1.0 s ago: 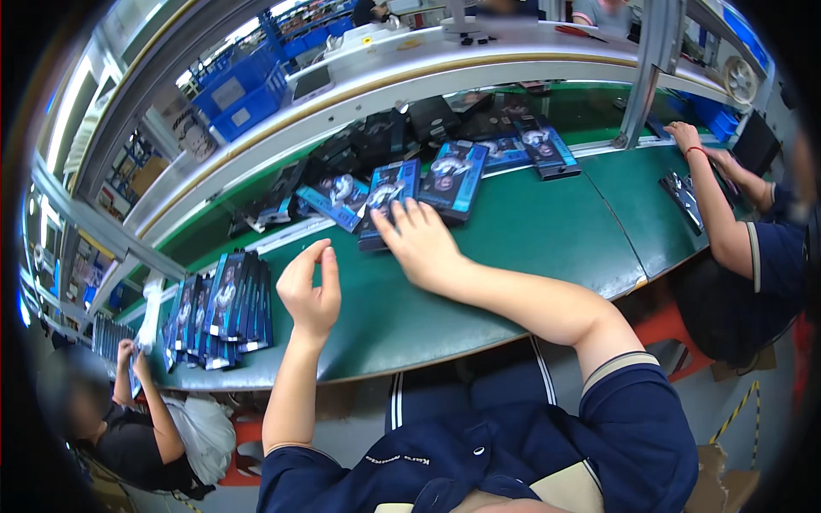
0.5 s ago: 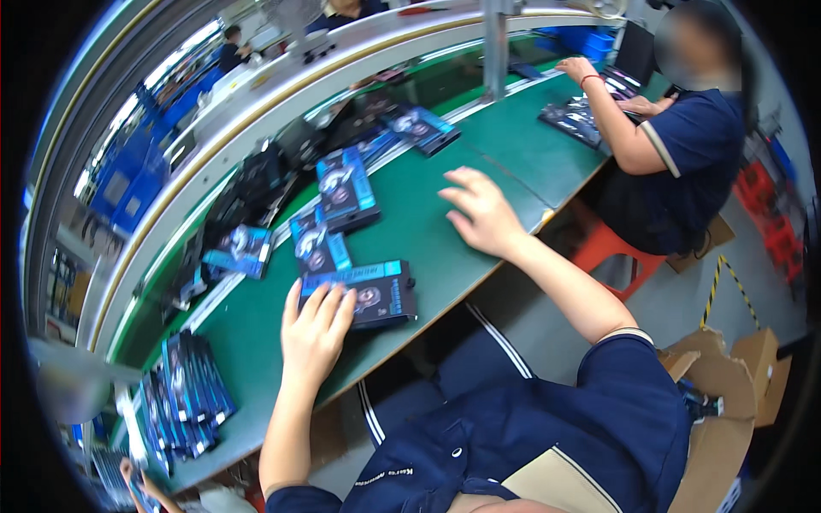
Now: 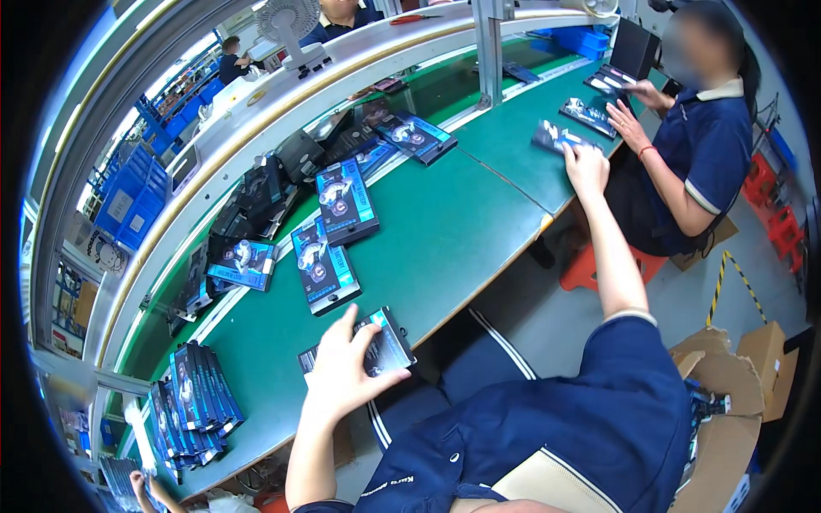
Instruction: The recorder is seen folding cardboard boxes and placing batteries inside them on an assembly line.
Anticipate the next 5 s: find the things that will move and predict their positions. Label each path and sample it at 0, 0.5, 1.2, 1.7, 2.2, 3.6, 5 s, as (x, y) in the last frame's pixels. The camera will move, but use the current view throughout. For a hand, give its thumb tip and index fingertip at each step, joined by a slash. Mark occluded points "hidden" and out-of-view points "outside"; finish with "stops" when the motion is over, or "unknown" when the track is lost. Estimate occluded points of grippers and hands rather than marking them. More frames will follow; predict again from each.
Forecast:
blue and black printed box: (357, 351) (372, 317) (352, 349) (344, 320) (346, 330) (277, 374) (277, 374)
blue and black printed box: (323, 264) (323, 264) (323, 264) (323, 264) (323, 264) (376, 338) (333, 309)
black plastic product tray: (564, 141) (449, 263) (384, 285) hidden hidden hidden hidden
black plastic product tray: (589, 117) (589, 117) (589, 117) (589, 117) (589, 117) (568, 160) hidden
left hand: (394, 369)/(376, 326) (421, 339)/(371, 275) (404, 360)/(315, 273) (384, 327)/(284, 315) (300, 331)/(283, 336) (404, 349)/(386, 310) (410, 315)/(294, 293)
right hand: (567, 149)/(578, 153) (490, 230)/(491, 202) (436, 234)/(421, 156) (346, 306)/(326, 290) (339, 312)/(351, 292) (574, 167)/(595, 160) (372, 309)/(358, 295)

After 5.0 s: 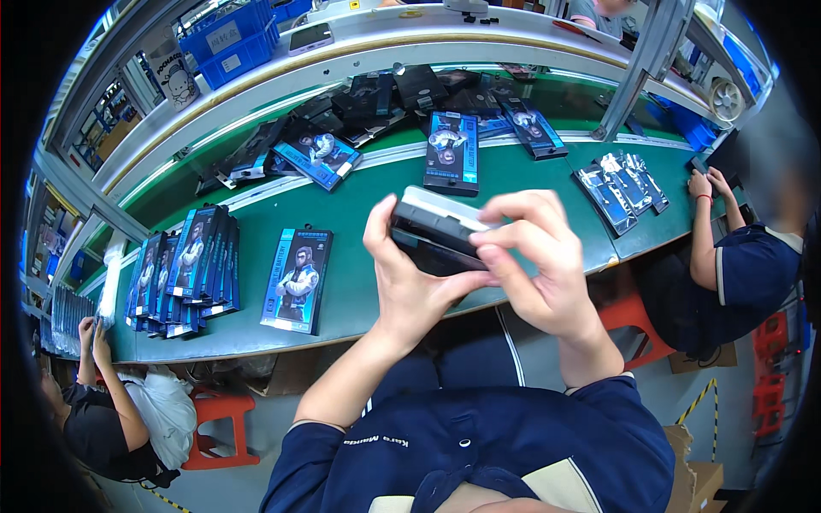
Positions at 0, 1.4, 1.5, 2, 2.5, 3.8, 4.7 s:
blue and black printed box: (439, 235) (350, 248) (300, 270) (280, 278) stops
blue and black printed box: (452, 153) (452, 153) (452, 145) (437, 292) (409, 278) (443, 245) (458, 237)
black plastic product tray: (603, 201) (603, 201) (603, 201) (598, 199) (599, 252) hidden hidden
left hand: (491, 277)/(395, 202) (369, 293)/(325, 221) (331, 288)/(290, 237) (443, 322)/(461, 283) (450, 310)/(449, 248) (493, 280)/(394, 209) (451, 276)/(434, 205)
right hand: (477, 253)/(474, 233) (390, 210)/(400, 170) (413, 204)/(428, 158) (580, 202)/(578, 194) (612, 258)/(635, 244) (460, 252)/(463, 243) (455, 231)/(489, 205)

